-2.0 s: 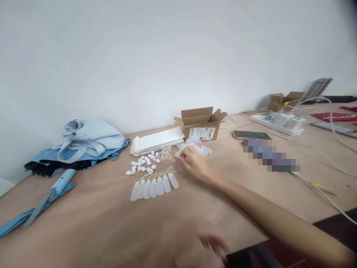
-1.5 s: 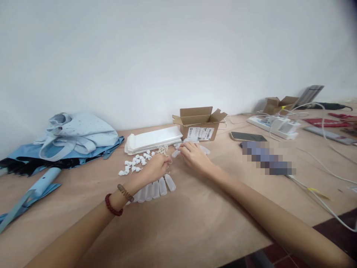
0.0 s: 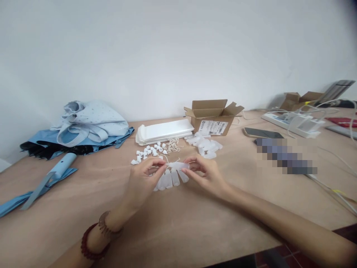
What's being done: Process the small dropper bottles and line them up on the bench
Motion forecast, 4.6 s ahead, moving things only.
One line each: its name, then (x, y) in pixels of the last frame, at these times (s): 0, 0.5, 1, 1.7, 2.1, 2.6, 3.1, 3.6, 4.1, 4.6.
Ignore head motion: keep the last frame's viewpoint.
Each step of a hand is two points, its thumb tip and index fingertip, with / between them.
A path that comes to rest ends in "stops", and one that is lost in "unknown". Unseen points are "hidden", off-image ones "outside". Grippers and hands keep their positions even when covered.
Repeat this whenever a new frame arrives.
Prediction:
small translucent dropper bottle: (178, 166) (177, 169) (180, 169) (183, 163) (183, 169) (186, 170) (186, 172) stops
thin white cap tether ring: (166, 160) (167, 165) (171, 165) (180, 152) (178, 152) hidden hidden hidden hidden hidden
left hand: (166, 167)/(166, 165) (167, 167)/(166, 165) (168, 172)/(173, 169) (177, 185)/(189, 171) (181, 176)/(185, 158) (188, 173)/(192, 160) (190, 178)/(188, 167) (188, 179)/(186, 170) (186, 186)/(184, 171) (186, 185)/(185, 170)

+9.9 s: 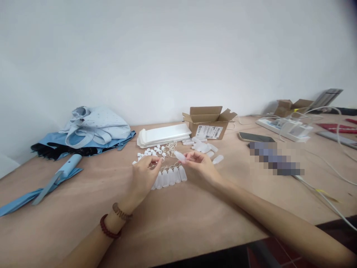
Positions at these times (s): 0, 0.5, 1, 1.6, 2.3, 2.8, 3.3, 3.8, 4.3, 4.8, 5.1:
small translucent dropper bottle: (180, 157) (178, 167) (180, 164) (181, 167) (181, 170) (182, 164) (187, 164) (189, 170) stops
thin white cap tether ring: (162, 159) (169, 162) (172, 159) (175, 157) (176, 164) (177, 155) hidden hidden hidden (185, 161) (185, 161)
left hand: (160, 160)/(160, 163) (169, 163)/(168, 161) (170, 167)/(174, 163) (172, 171)/(179, 164) (176, 169)/(180, 166) (175, 169)/(176, 158) (189, 172)/(190, 159) (189, 176)/(189, 168) (188, 179)/(188, 170) (177, 154)/(177, 154) (163, 151)/(168, 152)
right hand: (183, 164)/(189, 163) (180, 171)/(183, 166) (182, 169)/(182, 162) (183, 173)/(178, 161) (181, 177)/(178, 167) (181, 170)/(183, 164) (185, 164)/(188, 160) (190, 166)/(190, 167) (192, 169)/(189, 169) (198, 161)/(197, 157) (207, 173)/(202, 163)

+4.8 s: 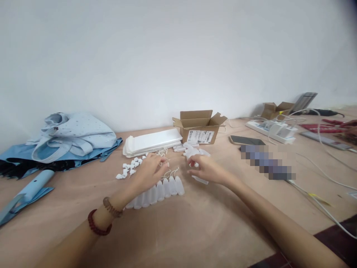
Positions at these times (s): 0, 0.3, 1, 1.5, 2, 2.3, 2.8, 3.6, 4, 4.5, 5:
small translucent dropper bottle: (201, 179) (199, 178) (191, 168) (187, 166) (185, 166) (183, 167) (181, 169) (180, 170) (182, 170) (182, 175) (185, 182)
thin white cap tether ring: hidden hidden (166, 165) (164, 161) (170, 163) (173, 167) (172, 170) (171, 160) (176, 156) (177, 159) (182, 165)
left hand: (166, 164)/(167, 164) (151, 161)/(157, 161) (157, 170)/(169, 169) (160, 162)/(168, 161) (169, 163)/(171, 161) (174, 167)/(175, 165) (176, 168)/(175, 164) (178, 168)/(179, 172) (182, 178)/(182, 162) (185, 183)/(184, 168) (186, 190)/(183, 176)
right hand: (190, 170)/(189, 166) (200, 183)/(194, 172) (190, 171)/(189, 167) (185, 169)/(184, 165) (183, 169)/(181, 163) (182, 170)/(178, 163) (180, 172)/(176, 165) (179, 173)/(175, 165) (180, 169)/(178, 164) (182, 172)/(181, 174) (188, 180)/(188, 183)

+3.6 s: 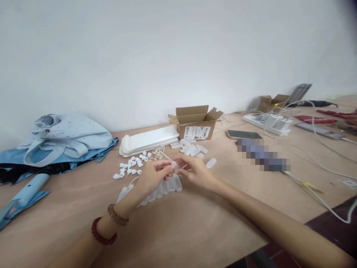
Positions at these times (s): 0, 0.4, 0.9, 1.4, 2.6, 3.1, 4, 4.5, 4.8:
small translucent dropper bottle: (176, 167) (178, 167) (179, 172) (182, 179) stops
small translucent dropper bottle: (211, 163) (211, 163) (211, 163) (211, 163) (211, 163) (208, 165) (181, 159) (169, 161) (170, 160)
thin white cap tether ring: (168, 158) (173, 153) (173, 156) (179, 162) (179, 167) (179, 167) (179, 167) hidden hidden
thin white cap tether ring: hidden hidden hidden hidden hidden (160, 157) (158, 151) (166, 155) (169, 152)
left hand: (175, 166)/(176, 169) (179, 174)/(179, 159) (182, 179)/(180, 165) (183, 186)/(180, 173) (153, 160)/(160, 160) (151, 167)/(164, 162) (152, 144)/(157, 147) (162, 154)/(167, 160) (161, 155)/(167, 162)
right hand: (176, 171)/(171, 162) (177, 166)/(174, 162) (179, 169)/(178, 171) (185, 176)/(186, 180) (210, 160)/(205, 159) (209, 166)/(208, 166) (182, 164)/(182, 160) (176, 168)/(173, 162) (177, 166)/(175, 153)

